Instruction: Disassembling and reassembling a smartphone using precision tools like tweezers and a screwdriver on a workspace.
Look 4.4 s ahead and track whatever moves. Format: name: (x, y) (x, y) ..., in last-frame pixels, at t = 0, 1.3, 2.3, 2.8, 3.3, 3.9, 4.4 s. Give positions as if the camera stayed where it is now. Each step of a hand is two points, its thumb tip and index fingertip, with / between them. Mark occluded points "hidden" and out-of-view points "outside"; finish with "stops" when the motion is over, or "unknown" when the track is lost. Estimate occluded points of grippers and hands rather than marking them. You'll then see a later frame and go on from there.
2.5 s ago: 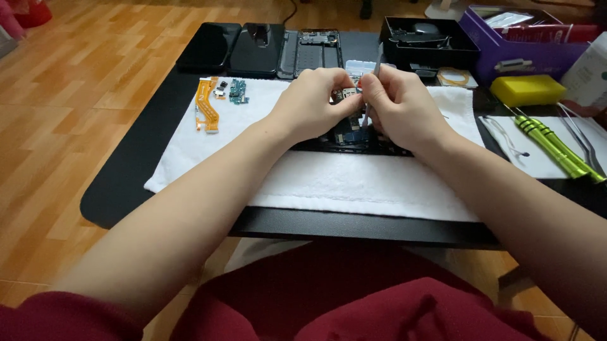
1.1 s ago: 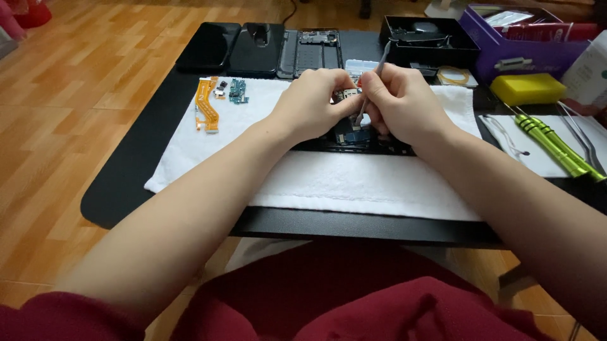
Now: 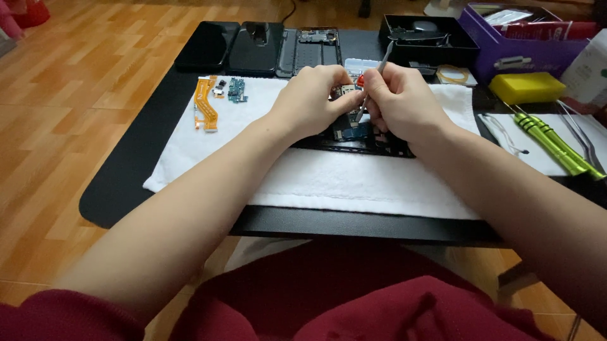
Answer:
thin metal pry tool: (376, 81) (378, 78) (426, 31) hidden hidden hidden hidden
left hand: (363, 95)/(350, 93) (361, 93)/(349, 97) (359, 87)/(353, 93) (356, 81)/(350, 94) (357, 86)/(358, 96) stops
right hand: (366, 70)/(367, 92) (369, 72)/(366, 93) (416, 34)/(402, 85) (375, 105)/(380, 129) (377, 104)/(369, 112) (371, 99)/(361, 107) (366, 102)/(367, 110)

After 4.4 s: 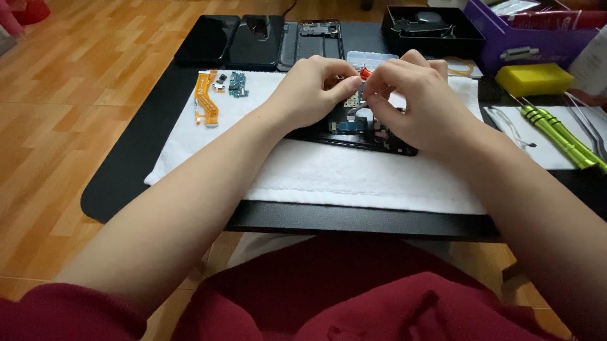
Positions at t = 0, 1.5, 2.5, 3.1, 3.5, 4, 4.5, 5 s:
phone motherboard: (348, 105) (348, 109) (334, 71) (333, 71) (330, 64) stops
small black and blue camera module: (350, 126) (350, 127) (354, 76) (352, 75) (353, 72) (352, 68) (352, 69) (356, 73)
left hand: (360, 81)/(361, 90) (364, 85)/(362, 103) (324, 42)/(326, 46) (327, 44)/(327, 44) (344, 61)/(335, 54) (342, 56)/(332, 52) (342, 57)/(333, 53) (347, 61)/(336, 54)

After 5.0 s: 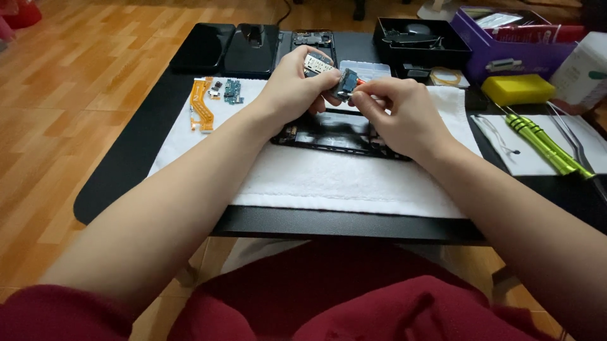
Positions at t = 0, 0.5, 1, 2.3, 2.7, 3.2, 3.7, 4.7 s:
phone motherboard: (325, 73) (324, 73) (329, 78) (346, 108) (346, 121) stops
thin metal pry tool: hidden hidden hidden (413, 45) (423, 57) (413, 61) (430, 58) (367, 95)
small black and blue camera module: (348, 82) (347, 82) (351, 89) (378, 62) (367, 77) (351, 83) (276, 81) (259, 92)
left hand: (339, 71)/(329, 65) (336, 72)/(328, 66) (345, 80)/(334, 69) (357, 99)/(357, 81) (332, 36)/(364, 61) (353, 76)/(349, 81) (265, 78)/(273, 82) (246, 89)/(255, 92)
right hand: (355, 95)/(356, 109) (352, 99)/(360, 92) (352, 102)/(359, 104) (395, 53)/(410, 78) (386, 68)/(388, 76) (377, 70)/(376, 76) (401, 68)/(395, 70) (348, 131)/(356, 122)

